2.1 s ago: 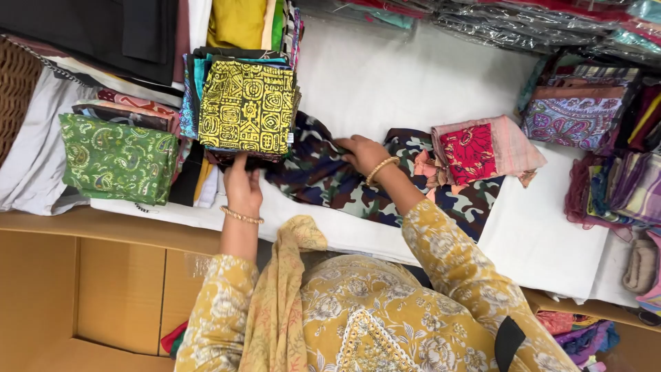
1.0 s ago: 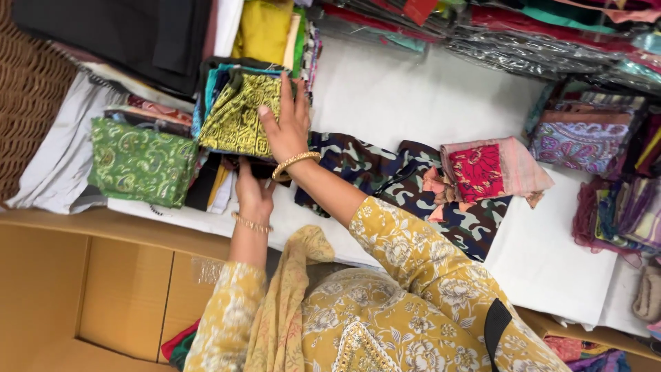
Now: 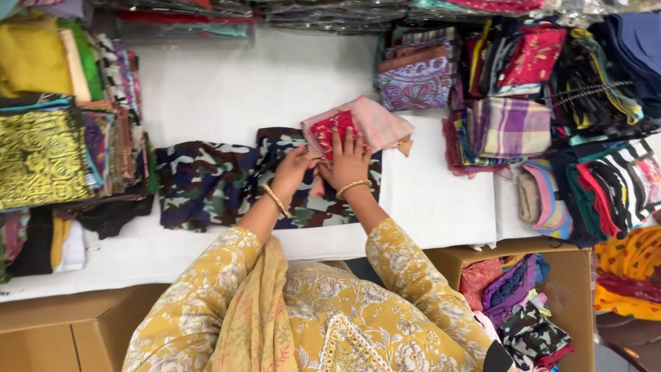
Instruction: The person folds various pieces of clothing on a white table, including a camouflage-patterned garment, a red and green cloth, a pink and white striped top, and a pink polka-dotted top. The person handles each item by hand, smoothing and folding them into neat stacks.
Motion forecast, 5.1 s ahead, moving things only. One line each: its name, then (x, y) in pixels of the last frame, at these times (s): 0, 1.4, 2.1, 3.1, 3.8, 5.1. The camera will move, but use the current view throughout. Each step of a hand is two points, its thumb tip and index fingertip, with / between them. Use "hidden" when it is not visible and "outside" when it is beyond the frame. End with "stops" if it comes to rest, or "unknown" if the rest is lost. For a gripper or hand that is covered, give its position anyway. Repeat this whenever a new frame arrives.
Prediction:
red floral and pale pink cloth bundle: (346, 129) (315, 182) outside outside outside hidden
left hand: (308, 156)/(311, 150) (318, 183)/(311, 171) outside outside outside unknown
right hand: (320, 168)/(338, 131) (334, 190)/(340, 163) (307, 192)/(309, 174) stops

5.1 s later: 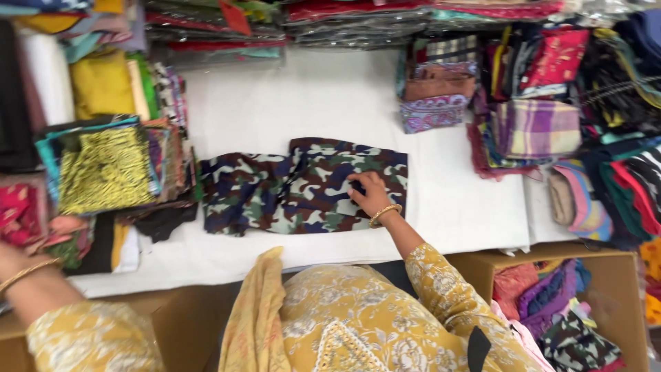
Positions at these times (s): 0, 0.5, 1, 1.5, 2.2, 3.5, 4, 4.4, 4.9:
cloth stack with purple paisley top: (437, 93) (444, 94) (443, 82) (455, 90) (448, 103) (388, 142) (325, 208) (100, 249) outside
right hand: (350, 192)/(350, 178) (431, 113)/(450, 67) (464, 93)/(462, 77) (487, 76)/(475, 59) (468, 82)/(484, 58) (423, 121)/(404, 128) (347, 166)/(323, 176) (139, 167)/(118, 168) (18, 158)/(11, 174)

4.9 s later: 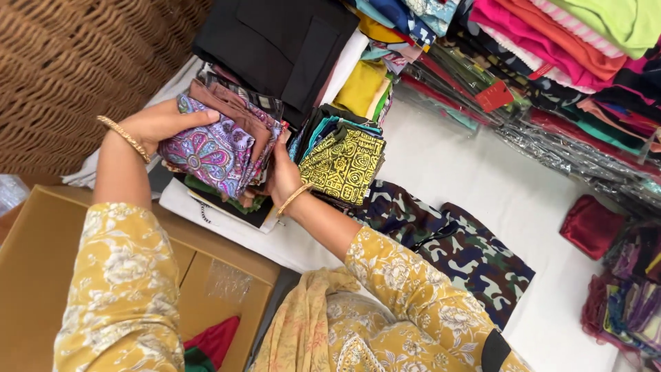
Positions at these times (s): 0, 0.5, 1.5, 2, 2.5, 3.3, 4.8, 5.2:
cloth stack with purple paisley top: (219, 139) (224, 136) (168, 116) stops
red satin cloth: (592, 226) (592, 226) (592, 226) (592, 226) (566, 226) (421, 270) (314, 140) (310, 146)
left hand: (213, 116)/(216, 109) (218, 104)/(204, 89) (265, 129)/(246, 100) unknown
right hand: (283, 133)/(254, 133) (280, 170)/(276, 154) (353, 145)/(357, 130) (551, 264)/(566, 252) (577, 245)/(583, 244) (471, 293)/(462, 276) (461, 213)/(450, 205) (362, 190)/(370, 185)

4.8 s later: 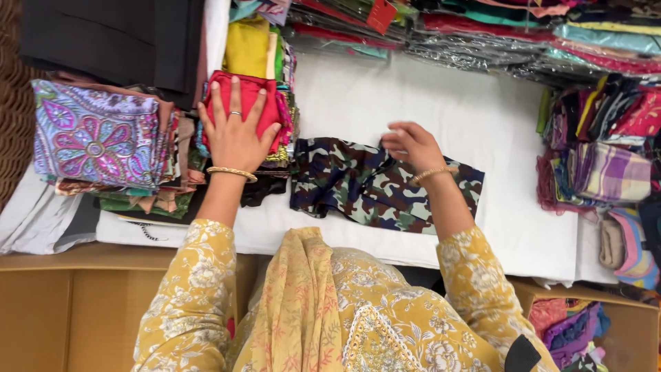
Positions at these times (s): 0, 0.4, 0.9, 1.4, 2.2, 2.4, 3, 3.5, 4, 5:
camouflage pants: (380, 186) (380, 186) (380, 186) (380, 186) (380, 186) (380, 186) (380, 186) (380, 186) (380, 186) (401, 195)
magenta cloth with gold pattern: (283, 119) (283, 119) (316, 55) (457, 170) (417, 202) (410, 200) (402, 192) (227, 114) (235, 114) (259, 134)
left hand: (278, 124)/(262, 90) (270, 120)/(262, 90) (268, 126)/(255, 93) (288, 124)/(272, 94) (397, 203)/(391, 195) (383, 204)/(381, 196) (381, 200)/(402, 188) (195, 142)/(194, 106) (272, 133)/(265, 95) (320, 192)/(295, 185)
right hand: (396, 129)/(386, 127) (300, 138)/(308, 132) (336, 36)/(338, 37) (475, 156)/(475, 150) (445, 205)/(446, 196) (437, 212)/(444, 197) (420, 188)/(423, 181) (254, 104)/(257, 79) (409, 152)/(409, 146) (511, 214)/(519, 207)

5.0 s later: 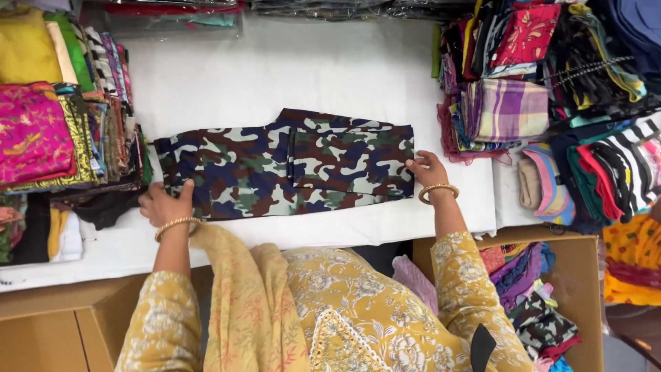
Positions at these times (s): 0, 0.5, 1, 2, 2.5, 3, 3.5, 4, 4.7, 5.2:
camouflage pants: (287, 167) (306, 170) (325, 171) (310, 168) (320, 172) (331, 169) (321, 165) (313, 169) (309, 176) (344, 173)
left hand: (192, 186)/(160, 184) (202, 187)/(188, 180) (213, 178)/(197, 154) (201, 176)/(158, 153) (170, 178)/(157, 154) (165, 173)/(149, 152) (252, 177)/(214, 150) (216, 174)/(185, 161) (218, 204)/(210, 175) (221, 208)/(213, 176)
right hand: (406, 162)/(416, 153) (416, 156)/(423, 148) (422, 162)/(428, 159) (207, 162)/(194, 141) (182, 163)/(179, 154) (236, 137)/(229, 136) (227, 154)/(210, 131) (403, 163)/(416, 151) (321, 186)/(329, 167) (522, 152)/(527, 142)

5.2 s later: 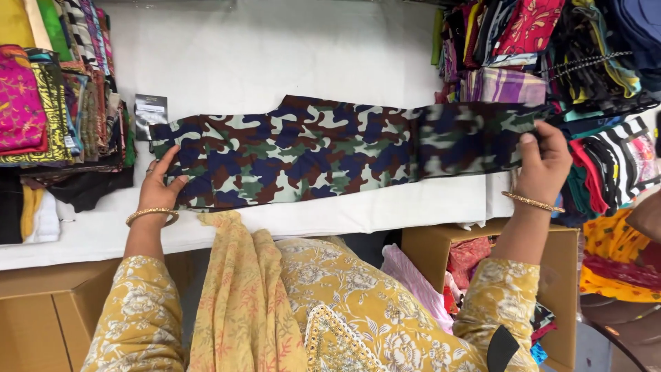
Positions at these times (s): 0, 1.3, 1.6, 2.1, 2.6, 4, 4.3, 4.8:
camouflage pants: (325, 150) (295, 158) (306, 157) (249, 147) (248, 152) outside outside outside
left hand: (188, 180)/(179, 144) (188, 180)/(180, 142) (210, 179)/(204, 142) (180, 154)/(182, 145) (193, 160)/(173, 131) outside outside (271, 204)/(271, 182)
right hand: (519, 136)/(525, 125) (418, 149)/(425, 144) (418, 145)/(427, 137) (215, 175)/(213, 159) (298, 154)/(311, 130) outside outside outside

